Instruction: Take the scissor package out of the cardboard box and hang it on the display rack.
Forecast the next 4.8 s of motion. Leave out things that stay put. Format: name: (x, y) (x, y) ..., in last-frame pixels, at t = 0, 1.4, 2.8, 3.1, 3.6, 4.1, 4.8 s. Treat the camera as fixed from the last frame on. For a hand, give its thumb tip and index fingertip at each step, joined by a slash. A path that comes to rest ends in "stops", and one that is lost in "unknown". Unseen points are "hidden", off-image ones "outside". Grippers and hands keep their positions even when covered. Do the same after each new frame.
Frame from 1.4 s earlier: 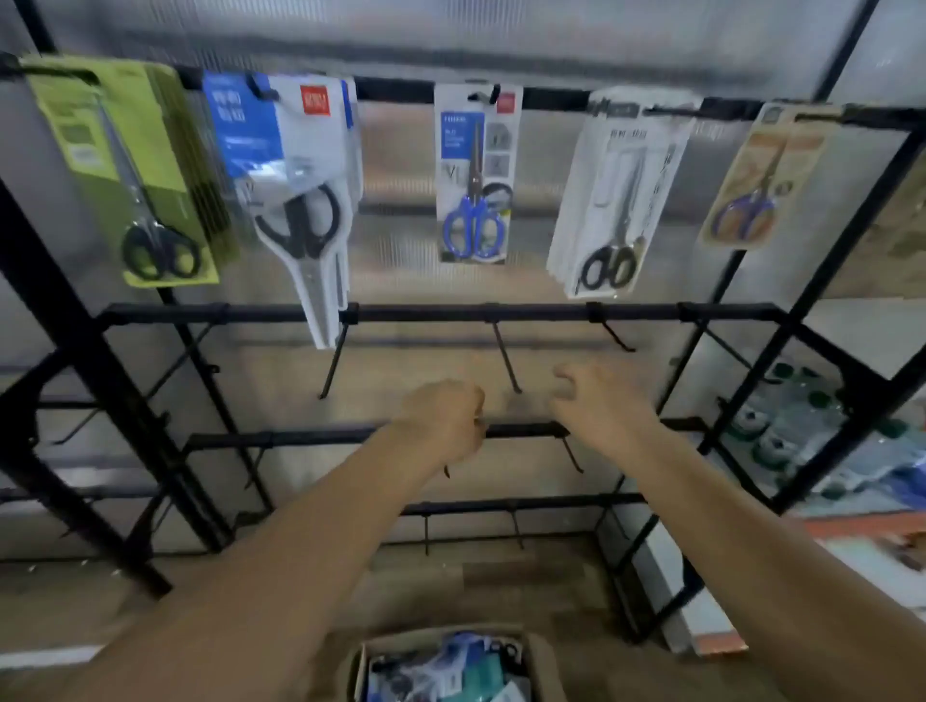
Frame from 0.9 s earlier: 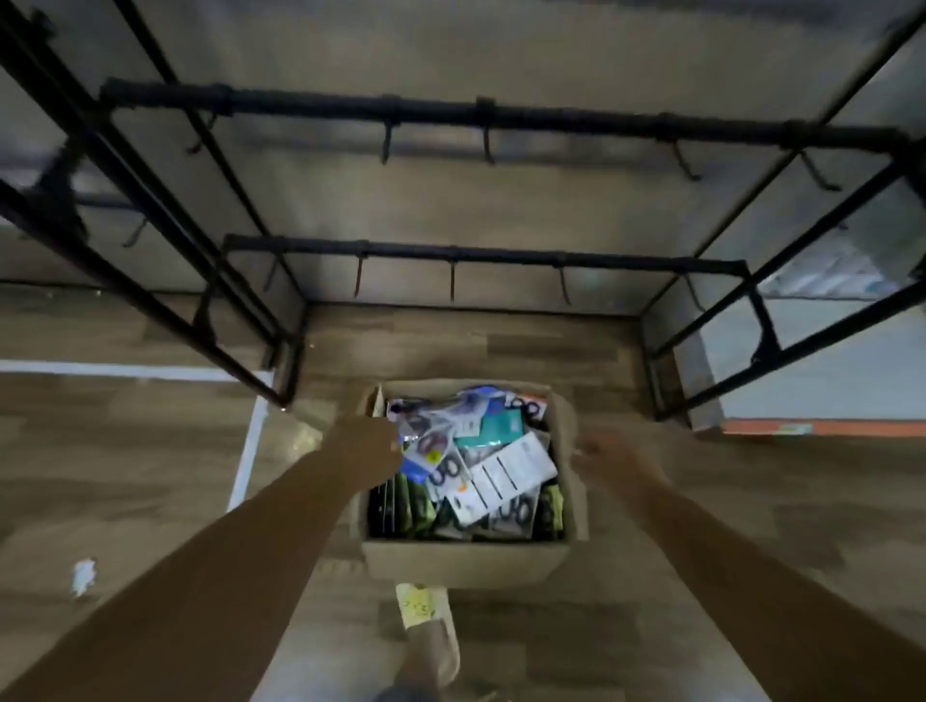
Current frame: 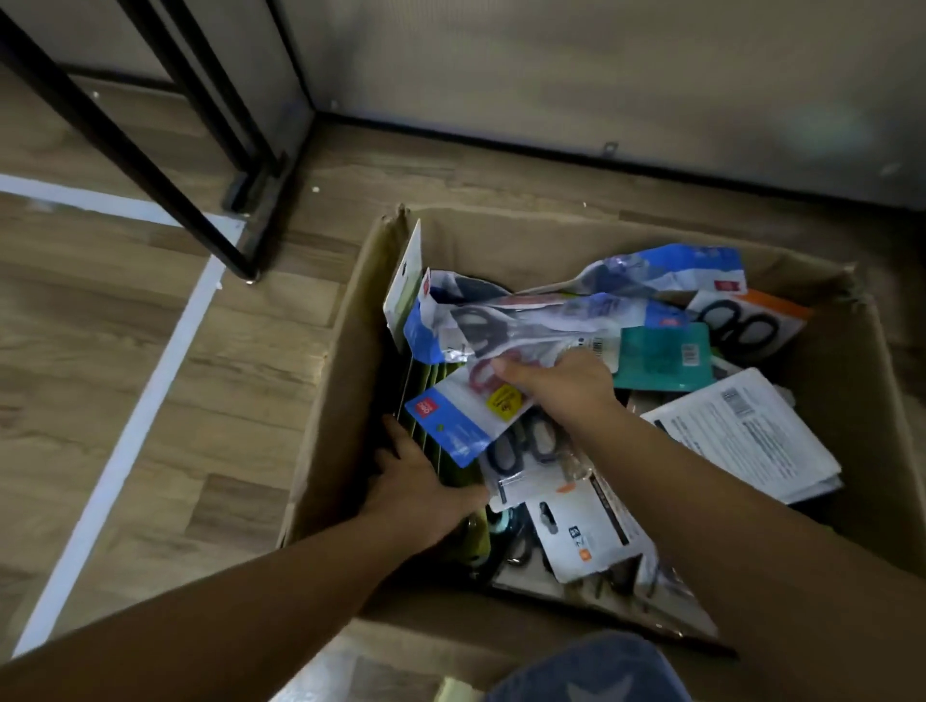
left hand: (484, 480)/(383, 407) (421, 448)/(368, 390) unknown
right hand: (492, 358)/(525, 380) (524, 363)/(539, 360) unknown

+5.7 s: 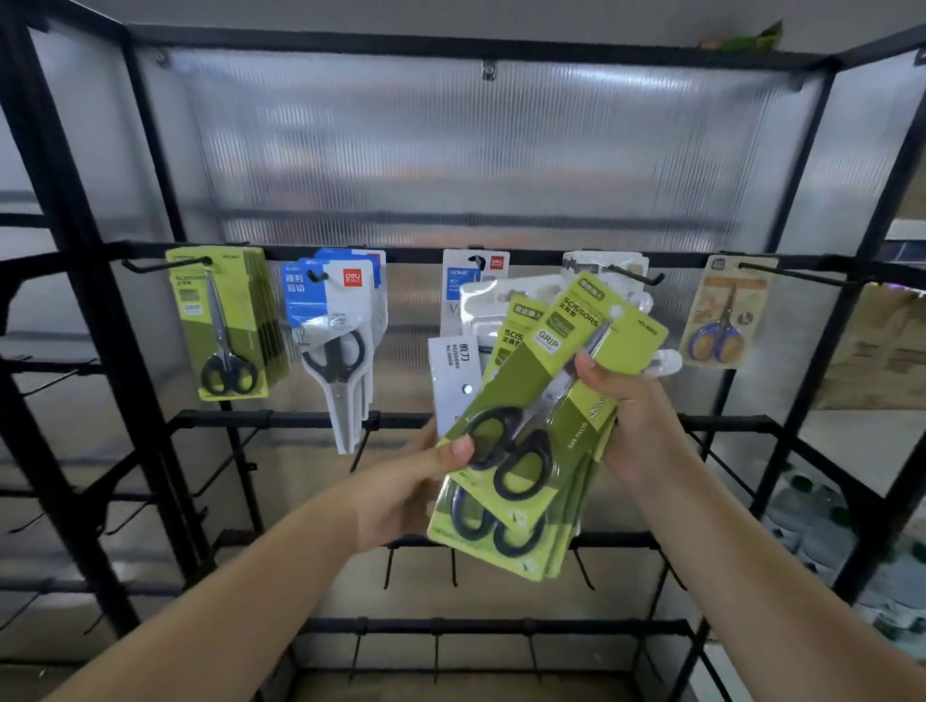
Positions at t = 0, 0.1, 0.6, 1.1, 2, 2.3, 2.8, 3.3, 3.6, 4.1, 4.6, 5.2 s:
green-carded scissors package: (550, 398) (559, 396) (554, 429) (543, 400) (297, 361) (131, 356) (163, 341) (22, 316) (22, 316) hidden hidden hidden
green-carded scissors package: (503, 521) (510, 530) (557, 555) (549, 531) (156, 441) outside outside outside outside (73, 364) (133, 349) (70, 316)
blue-white pouch of black scissors: (457, 379) (448, 387) (453, 427) (405, 444) (3, 421) outside outside outside outside outside outside outside
blue-white pouch of red scissors: hidden hidden hidden hidden (216, 267) (20, 263) outside outside outside outside outside outside
white-carded scissors package: (499, 301) (487, 300) (468, 356) (428, 360) (63, 315) outside outside outside outside outside outside outside
left hand: (483, 452)/(496, 429) (499, 480)/(532, 467) (539, 513)/(547, 479) (553, 496)/(549, 460) (177, 498)/(194, 438) outside/(9, 433) outside outside/(1, 433) outside/(32, 433) outside outside outside
right hand: (570, 356)/(552, 340) (575, 352)/(552, 335) (550, 338)/(591, 350) (537, 402)/(556, 370) (309, 383)/(336, 306) (146, 375)/(177, 291) (162, 340)/(191, 287) (4, 451)/(28, 421) (65, 432)/(46, 406) (135, 366)/(128, 327) (161, 331)/(185, 285) (16, 463)/(34, 435)

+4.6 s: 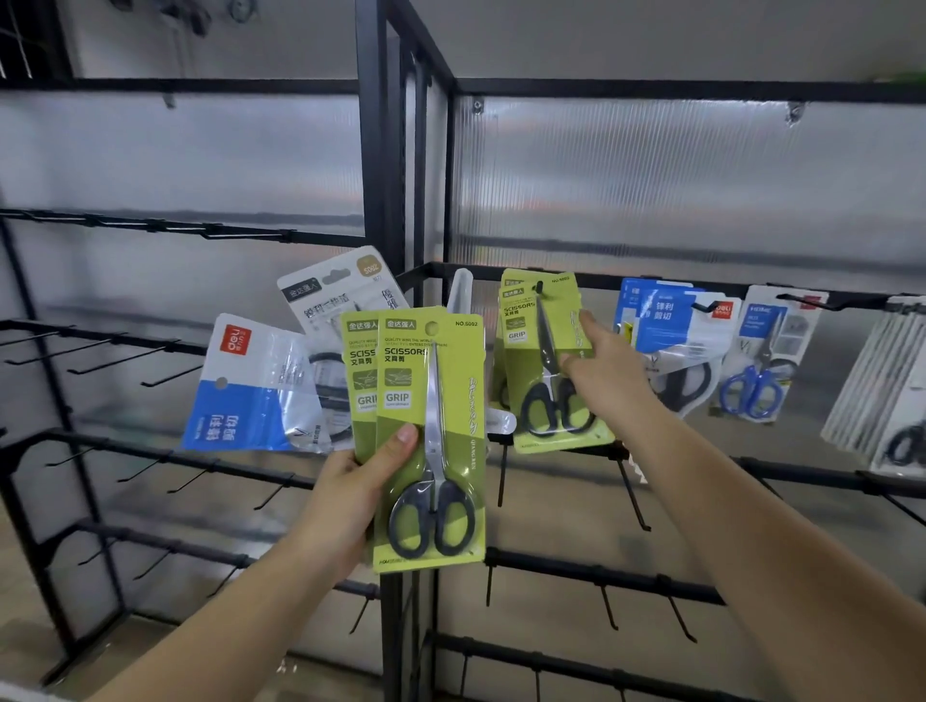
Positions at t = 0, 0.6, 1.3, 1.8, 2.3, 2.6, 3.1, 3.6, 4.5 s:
green-carded scissors package: (548, 362) (546, 329) hidden hidden hidden hidden hidden hidden hidden
green-carded scissors package: (430, 439) (485, 415) (545, 360) (583, 304) stops
green-carded scissors package: (362, 394) (408, 421) (408, 420) (449, 436) (505, 459) (514, 445) (567, 443) (563, 451) (569, 453)
blue-white pouch of black scissors: (272, 389) (292, 398) (278, 383) (331, 381) (533, 307) (673, 338) (741, 377) (770, 386) (791, 380)
blue-white pouch of red scissors: (462, 292) (470, 284) (452, 325) (517, 381) (568, 447) (571, 418) (624, 412) (623, 419) (634, 424)
white-carded scissors package: (336, 304) (350, 321) (324, 302) (392, 301) (430, 351) (445, 332) (495, 335) stops
left hand: (415, 431)/(432, 440) (426, 418)/(451, 429) (403, 410)/(419, 422) (441, 426)/(449, 437) (494, 446)/(495, 417) (502, 434)/(508, 414) (553, 432)/(559, 414) stops
right hand: (562, 347)/(571, 306) (484, 457)/(503, 433) (535, 359)/(573, 310) (504, 407)/(506, 426) (587, 403)/(588, 436) (711, 445)/(685, 470) (813, 502)/(792, 541) (843, 492)/(813, 527) (851, 457)/(818, 482)

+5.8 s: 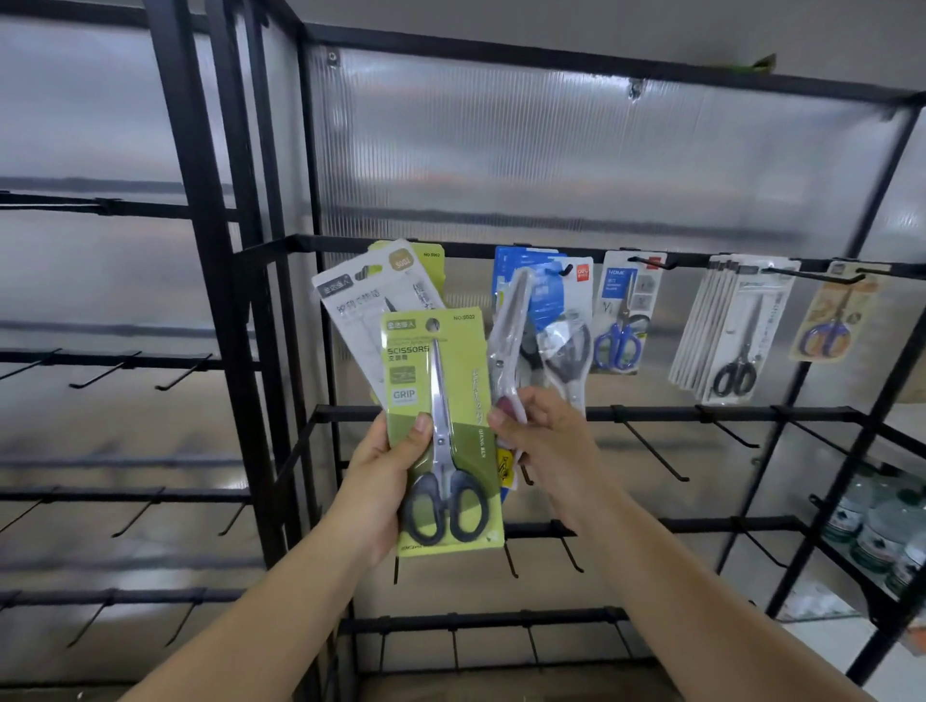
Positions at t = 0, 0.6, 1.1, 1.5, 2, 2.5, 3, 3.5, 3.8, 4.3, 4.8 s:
green-carded scissors package: (441, 430) (417, 442) (427, 404) (438, 419) (474, 410) (467, 411) (436, 410) (433, 414) (420, 428) (426, 364) (432, 347)
blue-white pouch of red scissors: (508, 376) (500, 376) (511, 393) (497, 409) (512, 403) (579, 358) (569, 347) (552, 336) stops
white-carded scissors package: (369, 307) (329, 316) (360, 298) (374, 301) (438, 290) (396, 305) (365, 301) (351, 316) (337, 353) (320, 346) (279, 356)
left hand: (428, 417)/(436, 396) (408, 408)/(409, 393) (469, 413)/(447, 386) (450, 418)/(448, 390) (492, 409)/(487, 380) (476, 394)/(474, 372) (446, 395)/(441, 373) (435, 416)/(439, 390) (424, 445)/(416, 418) (357, 389)/(367, 383) (288, 399)/(298, 390)
right hand: (486, 412)/(488, 415) (505, 382)/(498, 365) (493, 407)/(488, 396) (559, 454)/(578, 437) (509, 371)/(506, 337) (604, 281)/(619, 286) (599, 257)/(609, 275) (489, 358)/(501, 358) (435, 444)/(461, 407) (441, 357)/(465, 363) (440, 322)/(448, 271)

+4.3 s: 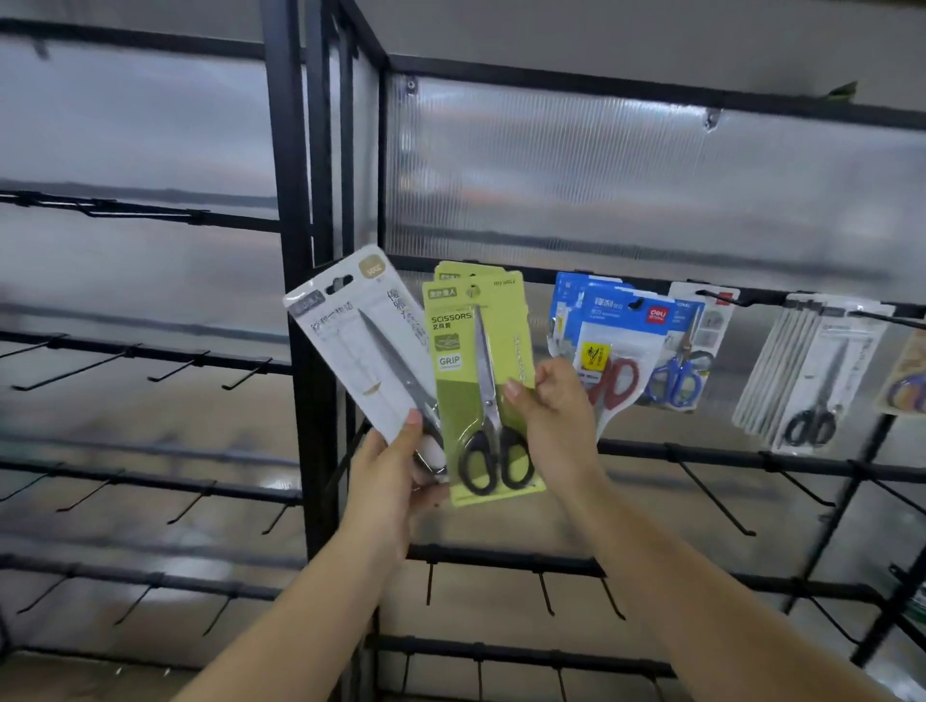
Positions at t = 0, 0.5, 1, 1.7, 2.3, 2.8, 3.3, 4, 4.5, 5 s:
green-carded scissors package: (485, 388) (490, 371) (470, 347) stops
white-carded scissors package: (383, 362) (340, 370) (393, 372) outside outside outside stops
left hand: (419, 409)/(428, 403) (353, 413)/(364, 405) (399, 423)/(411, 412) (775, 428)/(756, 420) (857, 438)/(841, 425) (763, 560)/(741, 557) outside outside outside outside
right hand: (504, 383)/(529, 392) (504, 348)/(516, 297) (456, 363)/(477, 300) outside outside (824, 540)/(830, 550) outside outside outside outside

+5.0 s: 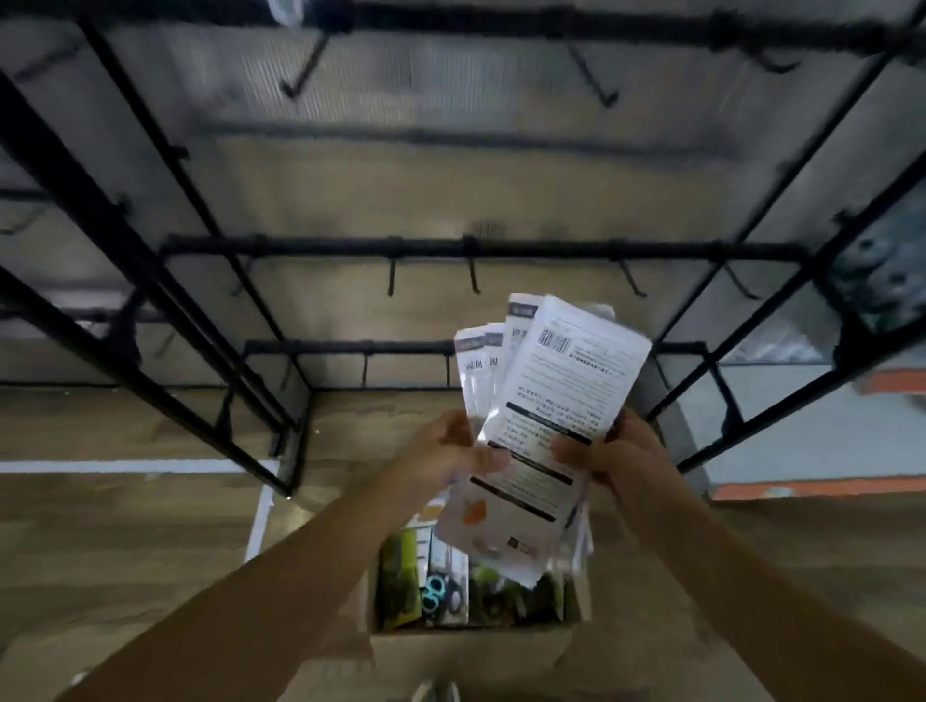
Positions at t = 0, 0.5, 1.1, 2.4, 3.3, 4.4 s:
white-orange scissors package: (543, 439) outside hidden hidden outside outside
left hand: (503, 466)/(507, 438) (701, 27)/outside unknown
right hand: (548, 455)/(553, 404) outside unknown

